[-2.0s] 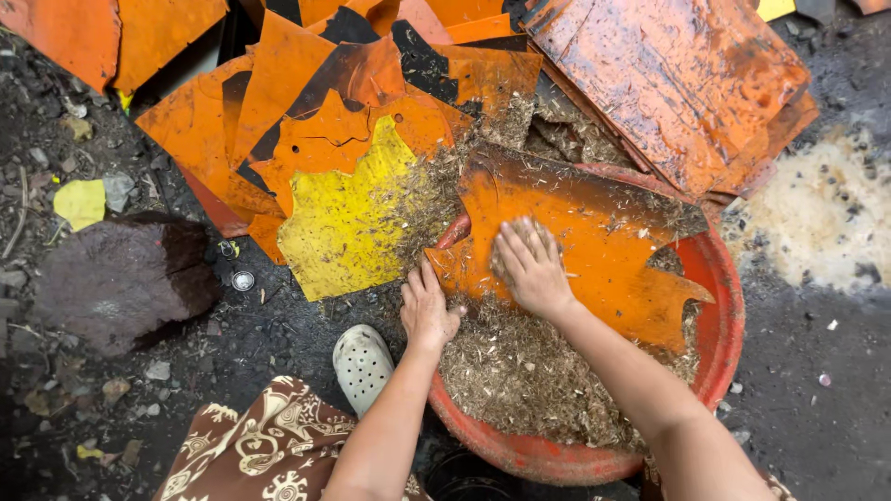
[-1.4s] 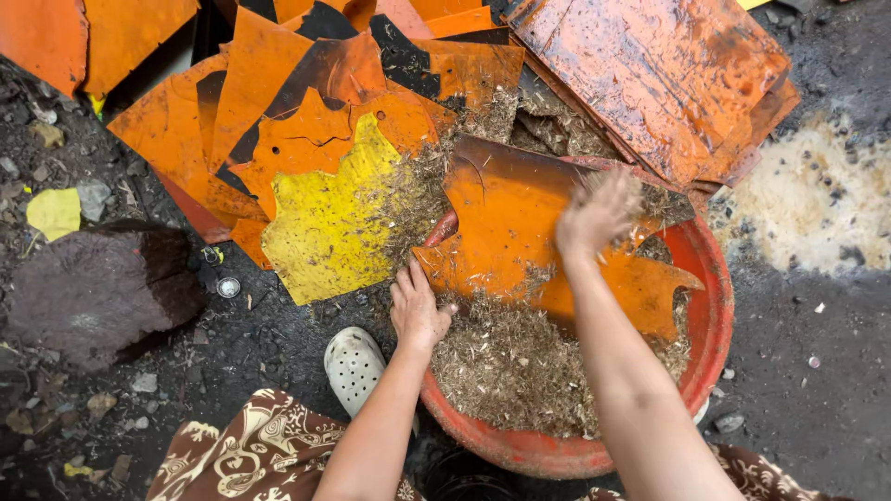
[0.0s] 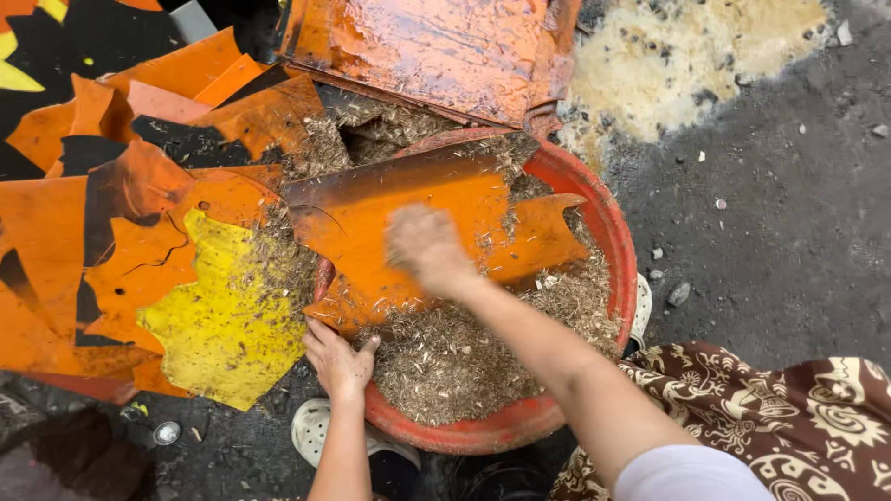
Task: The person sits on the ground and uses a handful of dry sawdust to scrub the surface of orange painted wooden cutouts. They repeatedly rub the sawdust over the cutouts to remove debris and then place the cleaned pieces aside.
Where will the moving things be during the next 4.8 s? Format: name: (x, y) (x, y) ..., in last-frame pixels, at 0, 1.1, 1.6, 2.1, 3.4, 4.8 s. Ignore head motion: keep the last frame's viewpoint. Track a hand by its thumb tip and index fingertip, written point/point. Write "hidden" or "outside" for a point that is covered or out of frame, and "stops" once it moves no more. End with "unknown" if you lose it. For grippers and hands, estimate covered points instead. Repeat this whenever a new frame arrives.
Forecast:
jagged orange cutout with dark edges: (425, 230) (430, 247) (423, 238) (413, 208) (409, 216) (409, 216)
handful of sawdust: (412, 234) (375, 296) (331, 221) (336, 280) (451, 241) (417, 310)
left hand: (376, 340)/(303, 317) (385, 344)/(316, 319) (382, 339)/(312, 315) (356, 334)/(299, 307) (314, 322)/(328, 318) (320, 317)/(331, 318)
right hand: (414, 250)/(400, 219) (368, 323)/(344, 294) (328, 253)/(312, 222) (350, 305)/(326, 275) (426, 254)/(423, 212) (421, 330)/(386, 320)

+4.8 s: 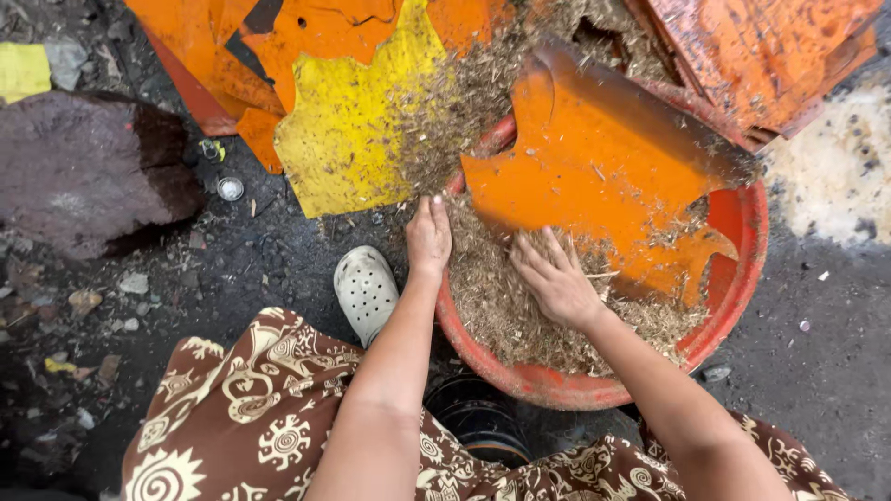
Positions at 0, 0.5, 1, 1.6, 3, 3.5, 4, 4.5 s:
jagged orange cutout with dark edges: (608, 174) (608, 174) (608, 174) (608, 174) (655, 195) (706, 276) (797, 357) (798, 300)
handful of sawdust: (536, 257) (502, 229) (462, 202) (483, 223) hidden hidden (633, 300) (615, 262)
left hand: (436, 200)/(435, 207) (432, 197)/(430, 191) (436, 198)/(441, 189) (441, 199)/(442, 200) (477, 204)/(439, 186) (527, 289)/(516, 251) (599, 285)/(589, 250) (594, 247)/(597, 189)
right hand: (524, 276)/(502, 247) (494, 241)/(468, 211) (487, 238)/(456, 207) (507, 242)/(462, 219) (659, 284)/(699, 275) (655, 292)/(694, 271) (645, 309)/(636, 273) (624, 253)/(611, 246)

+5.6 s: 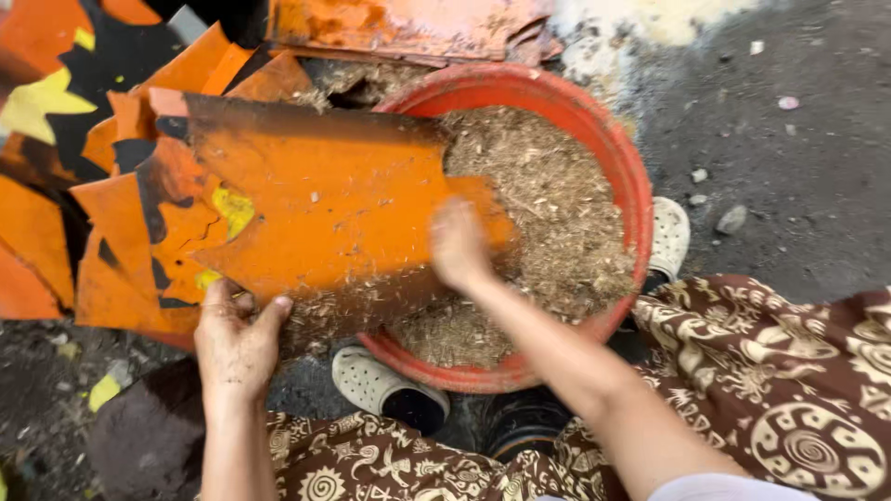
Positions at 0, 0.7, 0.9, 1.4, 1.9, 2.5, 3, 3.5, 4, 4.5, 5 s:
jagged orange cutout with dark edges: (341, 216) (331, 214) (326, 205) (333, 213) (287, 221) (318, 226) (323, 224) (342, 220) (341, 219) (346, 216) (319, 229)
handful of sawdust: (454, 225) (468, 234) (494, 240) (425, 179) (575, 184) (352, 265) (408, 247) (351, 266) (405, 229) (436, 239) (494, 251)
left hand: (281, 294)/(251, 266) (275, 288)/(248, 266) (270, 290)/(244, 262) (275, 299)/(247, 265) (206, 327)/(179, 315) (278, 309)/(252, 294) (288, 306)/(257, 273) (299, 304)/(276, 288) (297, 301)/(273, 290) (298, 289)/(275, 276) (245, 308)/(229, 292)
right hand: (454, 205)/(442, 208) (467, 230)/(472, 211) (480, 242)/(486, 217) (420, 187)/(419, 158) (532, 227)/(541, 180) (347, 298)/(356, 254) (417, 257)/(420, 236) (359, 280)/(351, 250) (405, 232)/(400, 222) (424, 236)/(422, 227) (489, 247)/(486, 245)

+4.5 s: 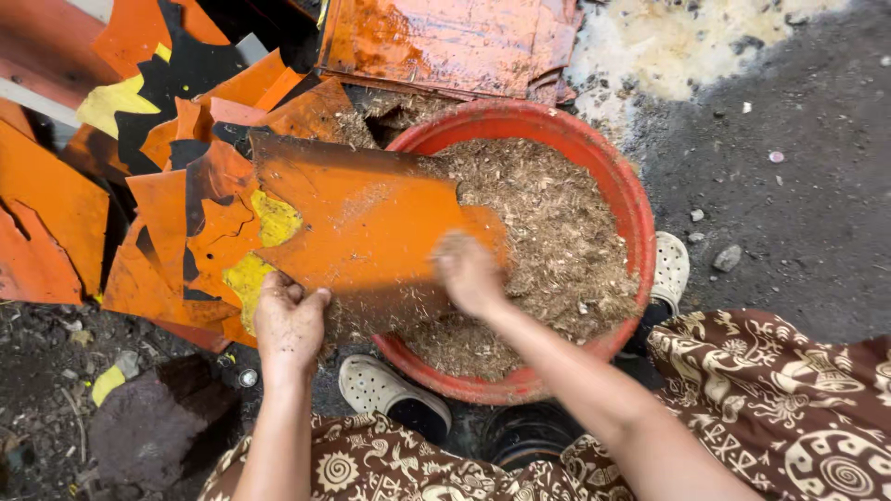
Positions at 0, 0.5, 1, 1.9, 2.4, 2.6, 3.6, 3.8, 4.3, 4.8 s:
jagged orange cutout with dark edges: (373, 230) (346, 240) (319, 249) (336, 245) (340, 237) (352, 253) (359, 243) (362, 241) (332, 272) (357, 246)
handful of sawdust: (452, 257) (506, 273) (472, 242) (449, 211) (560, 252) (537, 247) (426, 267) (460, 269) (557, 261) (413, 237)
left hand: (324, 293)/(304, 280) (272, 307)/(259, 292) (257, 348)/(232, 341) (261, 323)/(233, 324) (266, 321)/(244, 292) (282, 319)/(270, 293) (302, 306)/(279, 287) (305, 307)/(278, 282) (239, 361)/(211, 323) (284, 319)/(270, 266)
right hand: (442, 254)/(439, 246) (501, 270)/(498, 268) (461, 248)/(474, 226) (442, 217)/(444, 204) (530, 264)/(567, 211) (518, 262)/(538, 231) (428, 294)/(432, 259) (450, 289)/(455, 262) (533, 267)/(567, 225) (410, 240)/(419, 202)

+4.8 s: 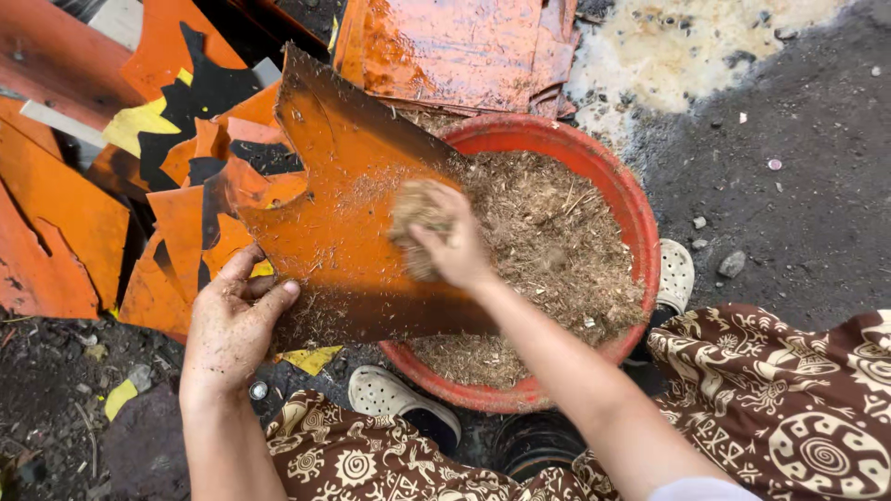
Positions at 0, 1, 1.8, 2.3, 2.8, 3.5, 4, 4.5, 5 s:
jagged orange cutout with dark edges: (365, 223) (361, 242) (267, 274) (394, 252) (370, 287) (428, 223) (435, 233) (445, 31) outside
wet rectangular orange sheet: (443, 49) (443, 49) (443, 49) (443, 49) (443, 49) (443, 49) (443, 49) (443, 49) (422, 16)
left hand: (293, 290)/(281, 241) (282, 323)/(262, 287) (123, 386)/(97, 335) (169, 291)/(137, 275) (227, 288)/(208, 272) (223, 282)/(200, 259) (239, 284)/(221, 259) (363, 245)/(356, 219) (320, 235)/(307, 210)
right hand: (415, 226)/(423, 189) (511, 205)/(540, 176) (510, 279)/(498, 279) (556, 267)/(548, 260) (532, 305)/(517, 294) (525, 310)/(519, 298) (496, 314)/(491, 291) (512, 186)/(507, 111) (522, 81)/(526, 80)

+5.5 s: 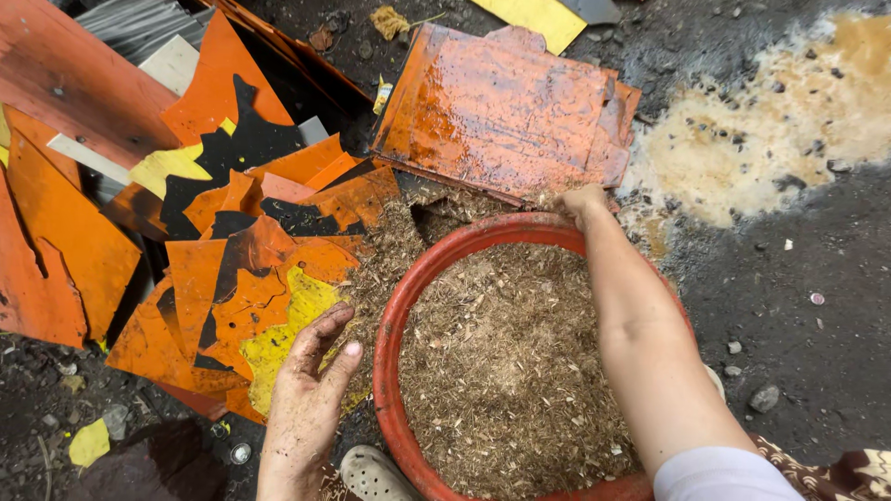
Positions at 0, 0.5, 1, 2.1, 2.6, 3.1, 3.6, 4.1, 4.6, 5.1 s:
wet rectangular orange sheet: (494, 114) (512, 116) (460, 289) (435, 365) (439, 353) (429, 339) (439, 351) (436, 359) (451, 345) (450, 358)
handful of sawdust: hidden hidden hidden (581, 264) (540, 301) (415, 335) (493, 355) (517, 355) (523, 288) (431, 376)
left hand: (357, 348)/(350, 314) (352, 353)/(344, 318) (332, 345)/(320, 328) (356, 373)/(352, 358) (380, 362)/(362, 334) (387, 359)/(358, 331) (384, 361)/(362, 329) (386, 367)/(364, 336) (396, 356)/(374, 328) (404, 363)/(382, 334)
right hand: (556, 199)/(569, 200) (593, 199)/(605, 183) (590, 370)/(580, 351) (550, 285)/(593, 248) (540, 289)/(564, 260) (412, 352)/(416, 316) (485, 363)/(481, 346) (505, 358)/(503, 347) (511, 289)/(518, 275) (438, 387)/(440, 363)

